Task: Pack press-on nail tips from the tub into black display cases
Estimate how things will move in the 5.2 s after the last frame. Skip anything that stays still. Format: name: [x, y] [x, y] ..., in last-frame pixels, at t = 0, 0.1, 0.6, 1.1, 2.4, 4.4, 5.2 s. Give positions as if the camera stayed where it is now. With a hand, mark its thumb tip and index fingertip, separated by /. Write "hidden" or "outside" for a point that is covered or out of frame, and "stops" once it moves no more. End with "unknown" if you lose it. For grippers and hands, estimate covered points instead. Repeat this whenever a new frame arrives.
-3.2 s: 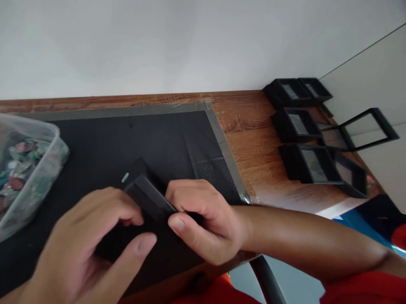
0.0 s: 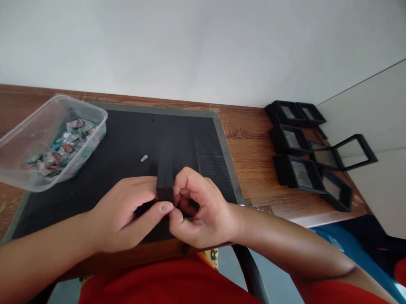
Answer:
black hinged display case: [165, 176] [168, 176] [170, 156] [166, 161] [151, 180] [179, 143] [179, 143]
light teal nail tip: [144, 158] [144, 158] hidden hidden hidden [159, 159] [161, 162]
left hand: [168, 200]/[169, 211] [167, 198]/[167, 210] [141, 167]/[146, 176] [137, 165]/[148, 164] [154, 150]/[140, 127] [161, 158]/[159, 156] [158, 159]/[155, 154]
right hand: [172, 209]/[177, 201] [173, 209]/[179, 201] [191, 182]/[201, 172] [176, 177]/[188, 156] [165, 222]/[153, 211] unknown

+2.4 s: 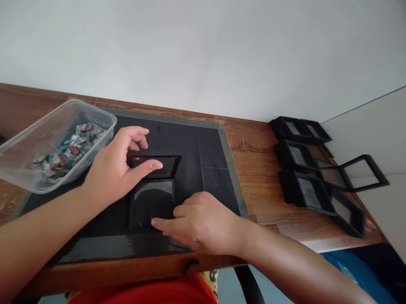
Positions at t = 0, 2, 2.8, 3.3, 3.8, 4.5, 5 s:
black hinged display case: [154, 189] [184, 154] stops
light teal nail tip: hidden [163, 168] [164, 172] [168, 197] [174, 183] [181, 166] [172, 167]
left hand: [159, 158]/[146, 134] [166, 167]/[163, 164] [162, 168]/[159, 161] [166, 192]/[169, 178] [167, 193]/[171, 178] [166, 182]/[166, 162] unknown

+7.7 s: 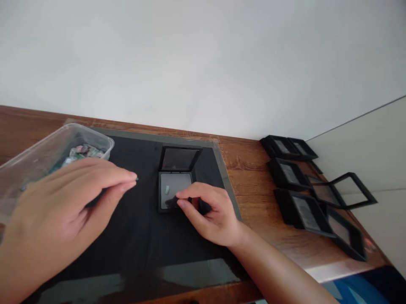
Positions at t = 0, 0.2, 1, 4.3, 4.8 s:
dark green jeweled nail tip: [136, 179] [151, 191] [167, 217] [170, 187] [170, 187]
left hand: [119, 178]/[127, 179] [136, 190]/[147, 194] [144, 221]/[165, 225] [71, 169]/[60, 173] [71, 152]/[57, 155]
right hand: [179, 201]/[176, 200] [173, 209]/[171, 202] [163, 235]/[152, 210] unknown

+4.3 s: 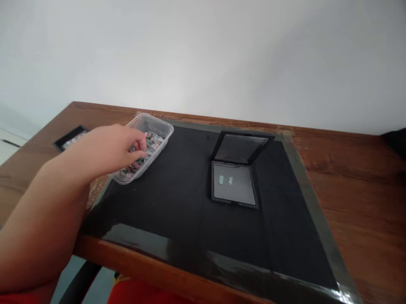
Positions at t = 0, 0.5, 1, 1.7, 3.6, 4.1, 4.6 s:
pale pink glitter nail tip: hidden hidden [188, 151] [236, 187] [239, 187] stops
left hand: [143, 154]/[135, 156] [145, 139]/[134, 142] [190, 156]/[176, 161] [221, 188]/[209, 185] unknown

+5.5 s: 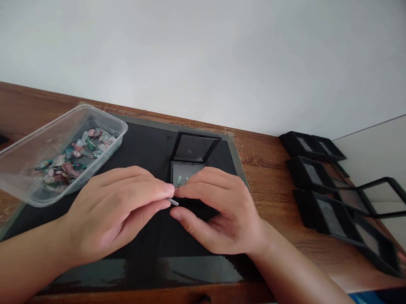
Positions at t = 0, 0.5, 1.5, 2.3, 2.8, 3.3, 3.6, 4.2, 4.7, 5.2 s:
mauve decorated nail tip: [173, 202] [172, 205] [206, 182] [202, 183] stops
gray jeweled nail tip: hidden hidden hidden hidden hidden hidden [176, 207] [178, 214] [198, 182] [183, 182]
right hand: [169, 207]/[173, 201] [172, 208]/[172, 208] [216, 179]/[212, 185] [207, 186]/[208, 191] [210, 181]/[212, 186] [192, 207]/[193, 191] [172, 228]/[180, 199] [174, 219]/[174, 207] [200, 185]/[193, 176] [184, 185]/[177, 175]

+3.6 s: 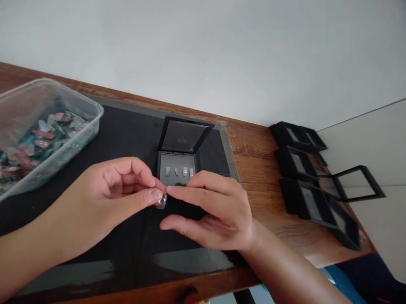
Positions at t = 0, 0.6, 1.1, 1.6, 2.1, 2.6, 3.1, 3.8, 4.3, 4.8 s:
gray jeweled nail tip: [162, 201] [164, 208] [189, 173] [173, 173] [174, 173] [171, 175] stops
left hand: [162, 192]/[154, 191] [159, 202]/[154, 195] [162, 205]/[174, 179] [158, 200]/[172, 174] [151, 199]/[174, 178] [151, 200]/[167, 178] [158, 206]/[172, 183] [162, 216]/[174, 187] [158, 211]/[172, 181] [156, 212]/[169, 179]
right hand: [157, 224]/[167, 192] [160, 214]/[160, 201] [190, 176]/[183, 166] [173, 176]/[166, 165] [175, 176]/[170, 172] [171, 178]/[171, 174] [173, 181]/[169, 184] [178, 188]/[168, 185] [177, 185]/[169, 183] [178, 186]/[164, 182]

